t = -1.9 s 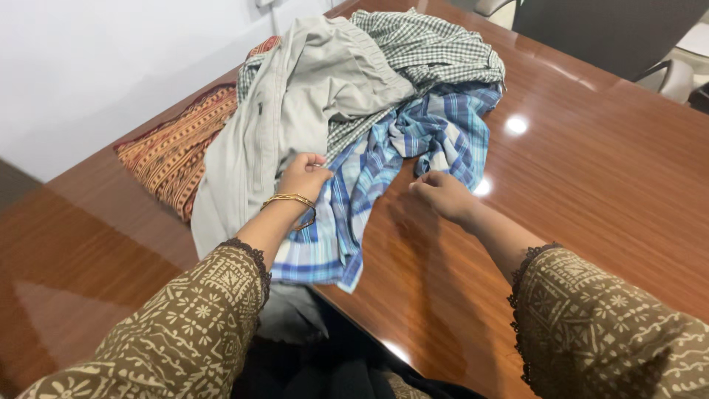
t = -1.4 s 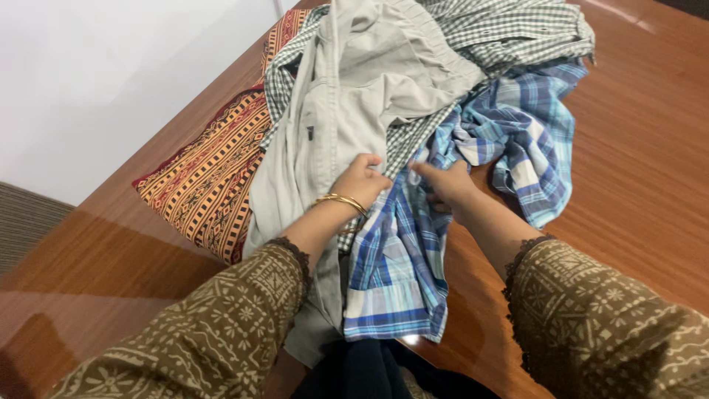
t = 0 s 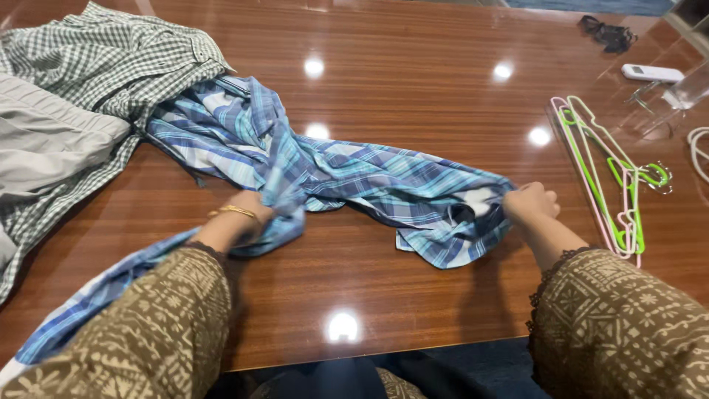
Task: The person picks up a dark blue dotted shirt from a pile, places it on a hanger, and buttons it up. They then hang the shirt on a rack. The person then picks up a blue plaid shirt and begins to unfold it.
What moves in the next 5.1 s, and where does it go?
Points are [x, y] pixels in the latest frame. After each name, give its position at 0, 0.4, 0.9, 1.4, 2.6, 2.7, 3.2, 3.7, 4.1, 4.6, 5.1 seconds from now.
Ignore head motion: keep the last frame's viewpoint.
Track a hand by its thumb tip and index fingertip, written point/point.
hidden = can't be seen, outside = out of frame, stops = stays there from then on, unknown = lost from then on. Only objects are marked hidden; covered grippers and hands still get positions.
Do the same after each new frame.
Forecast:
blue plaid shirt: [305, 172] [340, 194] [271, 150] [238, 115] [309, 115] [306, 117] [260, 113] [255, 123] [260, 145] [241, 260] outside
light grey trousers: [44, 144] [44, 144] [44, 144] [44, 144] outside outside outside stops
green checked shirt: [122, 67] [122, 67] [122, 67] [122, 67] [109, 36] [101, 41] [91, 49] stops
left hand: [283, 209]/[269, 202] [343, 216]/[340, 202] [182, 205]/[181, 197] [146, 157]/[127, 146] [99, 94]/[51, 86] [81, 93]/[29, 84] [127, 125]/[105, 128] [199, 162]/[178, 173] [217, 206]/[197, 231] [203, 319]/[197, 342] outside
right hand: [514, 193]/[522, 190] [365, 177]/[382, 154] [262, 173]/[291, 126] [236, 146]/[248, 108] [380, 122]/[386, 116] [394, 123]/[401, 117] [319, 137]/[335, 111] [346, 148]/[358, 138] [334, 153]/[369, 149] [268, 201]/[275, 200] [101, 353]/[101, 354]

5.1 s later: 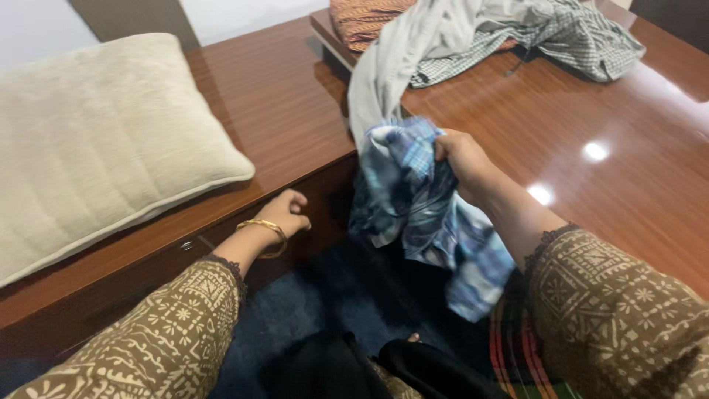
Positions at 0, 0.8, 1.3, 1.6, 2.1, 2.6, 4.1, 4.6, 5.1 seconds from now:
blue plaid shirt: [419, 199] [362, 234] [356, 247] [355, 243] [396, 232] [498, 231] outside stops
left hand: [306, 225]/[301, 203] [283, 144]/[286, 146] [380, 130]/[369, 132] [383, 194]/[375, 165] [355, 130]/[345, 130] [485, 95]/[475, 99] [670, 85]/[677, 60] outside outside
right hand: [436, 152]/[441, 151] [436, 118]/[437, 128] [373, 175]/[384, 156] [410, 129]/[417, 129] [481, 232]/[478, 190] [656, 190]/[625, 212] outside outside outside

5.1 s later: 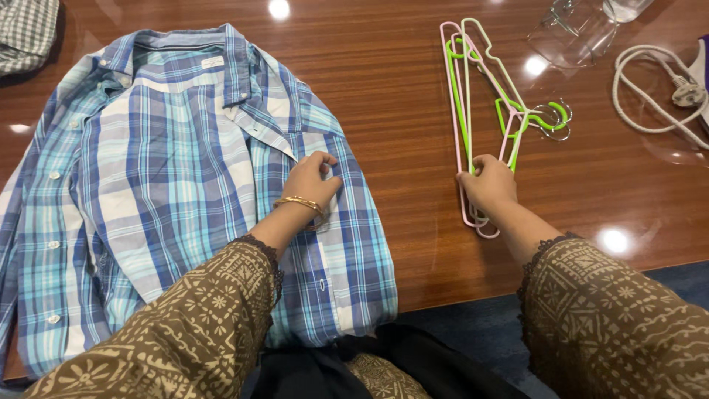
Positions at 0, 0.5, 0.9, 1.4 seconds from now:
cream plastic hanger: [491, 122] [497, 113] [380, 68] [265, 119]
left hand: [337, 178]/[332, 161] [316, 184]/[313, 170] [259, 187]/[254, 172] [142, 205]/[135, 189]
right hand: [462, 174]/[477, 161] [496, 143]/[496, 153] [402, 129]/[406, 128] [278, 174]/[285, 166]

